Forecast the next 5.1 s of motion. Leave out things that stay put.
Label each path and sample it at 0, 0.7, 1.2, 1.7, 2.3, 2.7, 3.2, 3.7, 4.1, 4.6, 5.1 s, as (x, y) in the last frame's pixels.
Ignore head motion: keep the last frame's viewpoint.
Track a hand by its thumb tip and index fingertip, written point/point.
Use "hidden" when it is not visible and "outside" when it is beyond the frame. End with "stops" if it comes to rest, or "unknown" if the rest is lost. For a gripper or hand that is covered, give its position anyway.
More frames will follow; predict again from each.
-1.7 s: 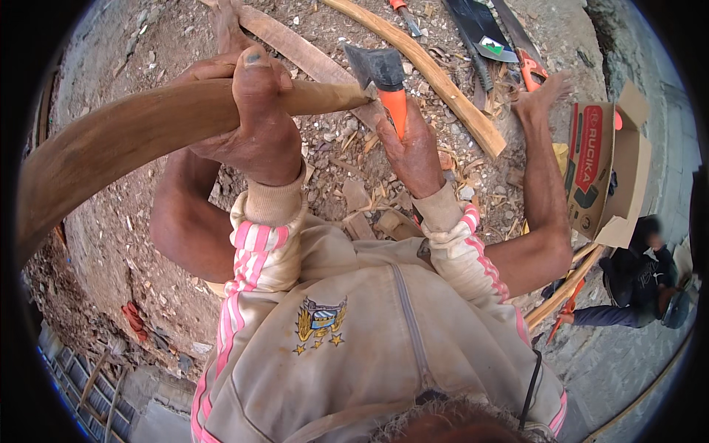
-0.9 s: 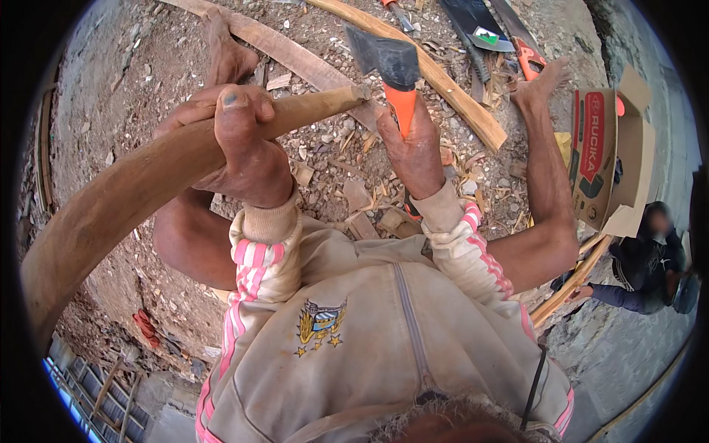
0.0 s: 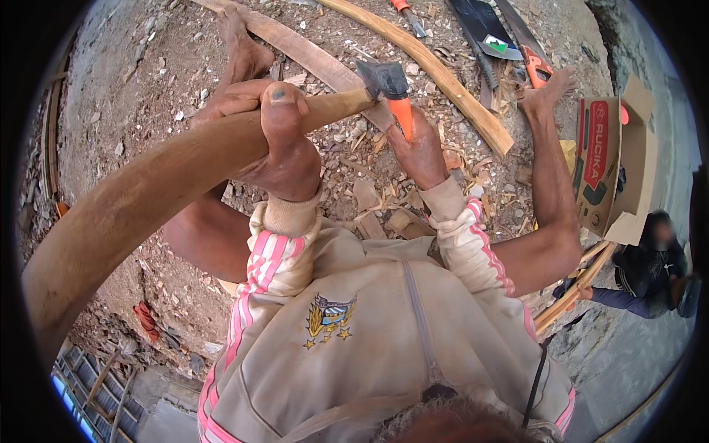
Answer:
hatchet with orange and black handle: (401, 111) (476, 101) (442, 104) (403, 99) (397, 93) (396, 99) (402, 86) (427, 97) (410, 109) (435, 108) (430, 120)
curved wooden stick with a hewn end: (227, 144) (231, 166) (219, 164) (204, 92) (290, 75) (293, 75) (192, 53) (204, 90) (213, 88) (222, 126) (241, 146)
left hand: (280, 97)/(245, 106) (275, 103)/(238, 113) (268, 100)/(242, 114) (250, 50)/(237, 53) (241, 12)/(228, 15) (241, 8)/(228, 14) (245, 25)/(234, 32) (261, 51)/(242, 50) (272, 63)/(237, 61) (271, 88)/(228, 88) (304, 97)/(257, 98)
right hand: (393, 126)/(400, 108) (422, 97)/(438, 75) (403, 109)/(410, 92) (383, 114)/(392, 102) (386, 115)/(390, 103) (384, 122)/(391, 118) (385, 107)/(396, 89) (395, 103)/(404, 80) (391, 127)/(399, 109) (400, 110)/(412, 85) (392, 117)/(404, 99)

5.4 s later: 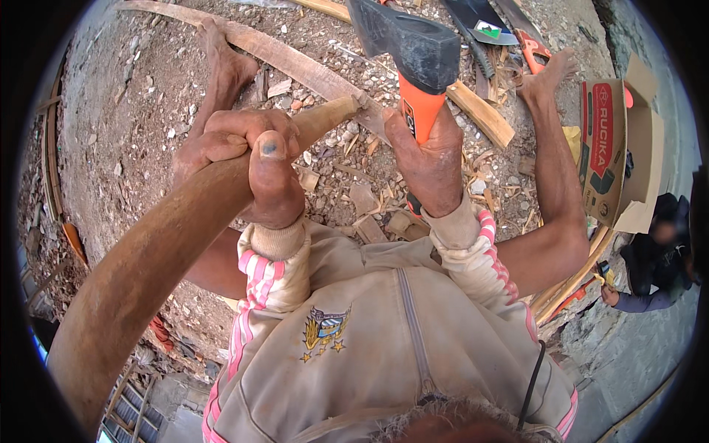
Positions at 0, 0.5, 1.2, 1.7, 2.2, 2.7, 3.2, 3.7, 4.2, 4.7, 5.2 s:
hatchet with orange and black handle: (421, 106) (435, 111) (407, 107) (390, 108) (386, 102) (393, 96) (431, 125) (487, 120) (653, 307) (661, 225) (418, 82)
curved wooden stick with a hewn end: (213, 196) (218, 208) (201, 176) (203, 91) (255, 97) (255, 87) (206, 95) (221, 138) (313, 355) (191, 161) (263, 144)
left hand: (273, 131)/(223, 142) (276, 144)/(224, 149) (251, 115)/(215, 124) (227, 63)/(214, 64) (193, 42)/(181, 45) (193, 49)/(191, 46) (231, 80)/(234, 80) (250, 112)/(269, 95) (242, 291)/(186, 261) (222, 173)/(192, 141) (281, 150)/(261, 142)
right hand: (389, 115)/(402, 88) (391, 115)/(398, 93) (382, 122)/(387, 102) (378, 121)/(383, 119) (372, 119)/(378, 113) (371, 113)/(379, 109) (402, 142)/(409, 131) (455, 127)/(458, 111) (660, 352)/(668, 285) unknown

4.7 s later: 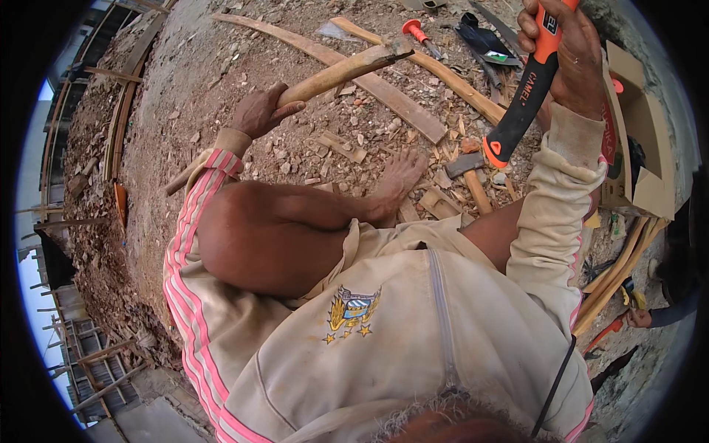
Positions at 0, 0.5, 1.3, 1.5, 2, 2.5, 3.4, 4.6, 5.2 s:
hatchet with orange and black handle: (548, 31) (435, 78) (435, 71) (433, 77) (428, 90) (428, 85) (435, 73) (436, 77) (427, 89)
curved wooden stick with a hewn end: (282, 100) (327, 134) stops
left hand: (302, 107)/(285, 93) (341, 138)/(325, 135) stops
right hand: outside (428, 83)/(430, 83) (420, 79)/(425, 82) (419, 84)/(424, 85) (414, 95)/(420, 98) (414, 95)/(419, 96) (420, 81)/(427, 84) (422, 86)/(428, 88) (415, 98)/(421, 99)

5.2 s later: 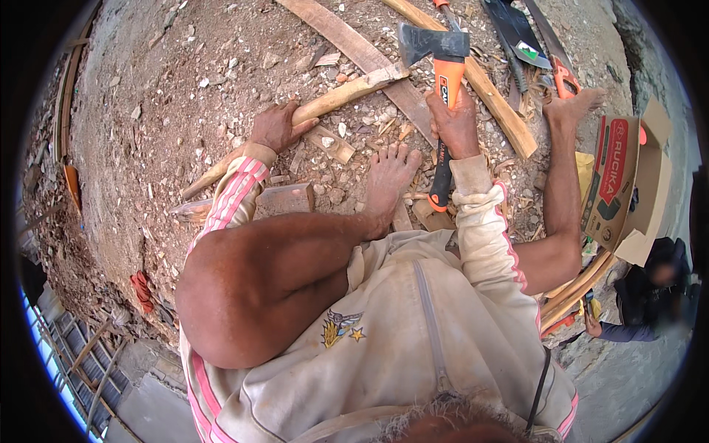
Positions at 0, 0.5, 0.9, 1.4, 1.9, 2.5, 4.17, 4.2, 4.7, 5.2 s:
hatchet with orange and black handle: (448, 84) (439, 78) (429, 75) (437, 74) (466, 66) (444, 73) (411, 76) (407, 79) (453, 96) (445, 95)
curved wooden stick with a hewn end: (297, 114) (300, 110) (301, 111) (303, 109) (303, 107) (280, 99) (190, 42) (189, 44) (261, 112) (278, 122)
left hand: (315, 123)/(296, 106) (315, 113)/(299, 108) (316, 114)/(300, 107) (316, 117)/(299, 106) (309, 110)/(301, 100) (303, 105)/(286, 91) (319, 58)/(298, 46) (319, 59)/(298, 47) (290, 107)/(296, 83) (289, 127)/(295, 95)
right hand: (428, 93)/(436, 94) (421, 90)/(427, 94) (415, 89)/(418, 88) (423, 87)/(427, 84) (435, 80)/(440, 81) (434, 93)/(445, 79) (403, 90)/(416, 80) (402, 92)/(414, 82) (436, 100)/(440, 102) (424, 103)/(430, 103)

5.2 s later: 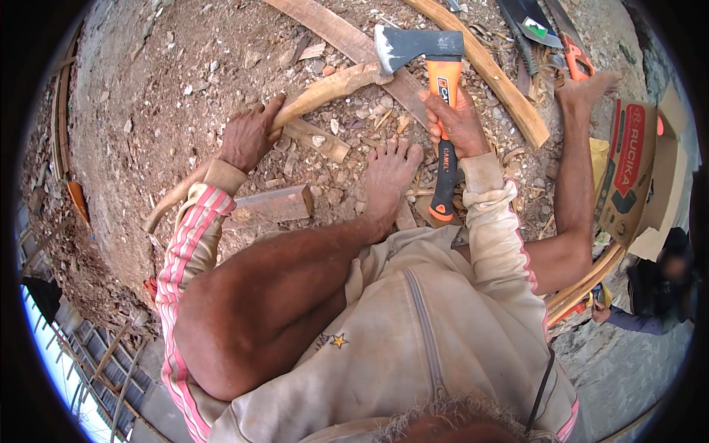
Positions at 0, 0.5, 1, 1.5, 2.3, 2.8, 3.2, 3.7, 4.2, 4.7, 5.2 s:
hatchet with orange and black handle: (444, 84) (431, 90) (527, 107) (607, 178) (280, 7) outside hidden outside (578, 403) hidden outside
curved wooden stick with a hewn end: (266, 126) (261, 124) (207, 28) hidden hidden hidden hidden (68, 121) hidden hidden (77, 169)
left hand: (278, 130)/(280, 96) (280, 128)/(279, 96) (237, 35)/(206, 20) unknown
right hand: (421, 94)/(429, 93) (411, 99)/(419, 102) (502, 110)/(506, 103) (586, 188)/(593, 154) (279, 35)/outside (306, 35)/outside unknown

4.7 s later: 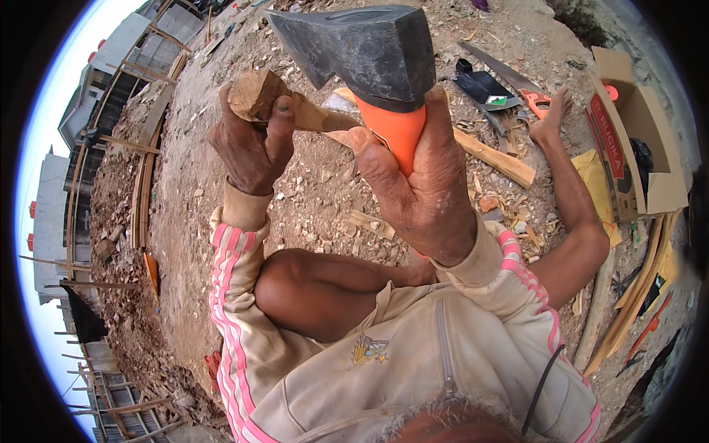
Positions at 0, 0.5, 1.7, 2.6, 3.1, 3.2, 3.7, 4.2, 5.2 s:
hatchet with orange and black handle: (394, 131) (411, 142) (450, 140) (382, 142) (409, 117) (507, 105) (405, 134) (454, 135) (424, 134)
curved wooden stick with a hewn end: (310, 117) (317, 128) (326, 128) (328, 141) (324, 130) stops
left hand: (290, 98)/(266, 76) (302, 123)/(281, 99) (310, 143)/(279, 98) (314, 145)/(280, 107) (310, 146)/(276, 106) (308, 138)/(275, 102) (307, 147)/(282, 109) (309, 144)/(281, 110) (311, 139)/(280, 108)
right hand: (359, 137)/(381, 83) (368, 146)/(393, 100) (388, 142)/(412, 91) (364, 155)/(378, 119) (384, 137)/(391, 109) (420, 104)/(425, 83) (369, 137)/(377, 113) (402, 129)/(410, 95) (384, 134)/(409, 106)

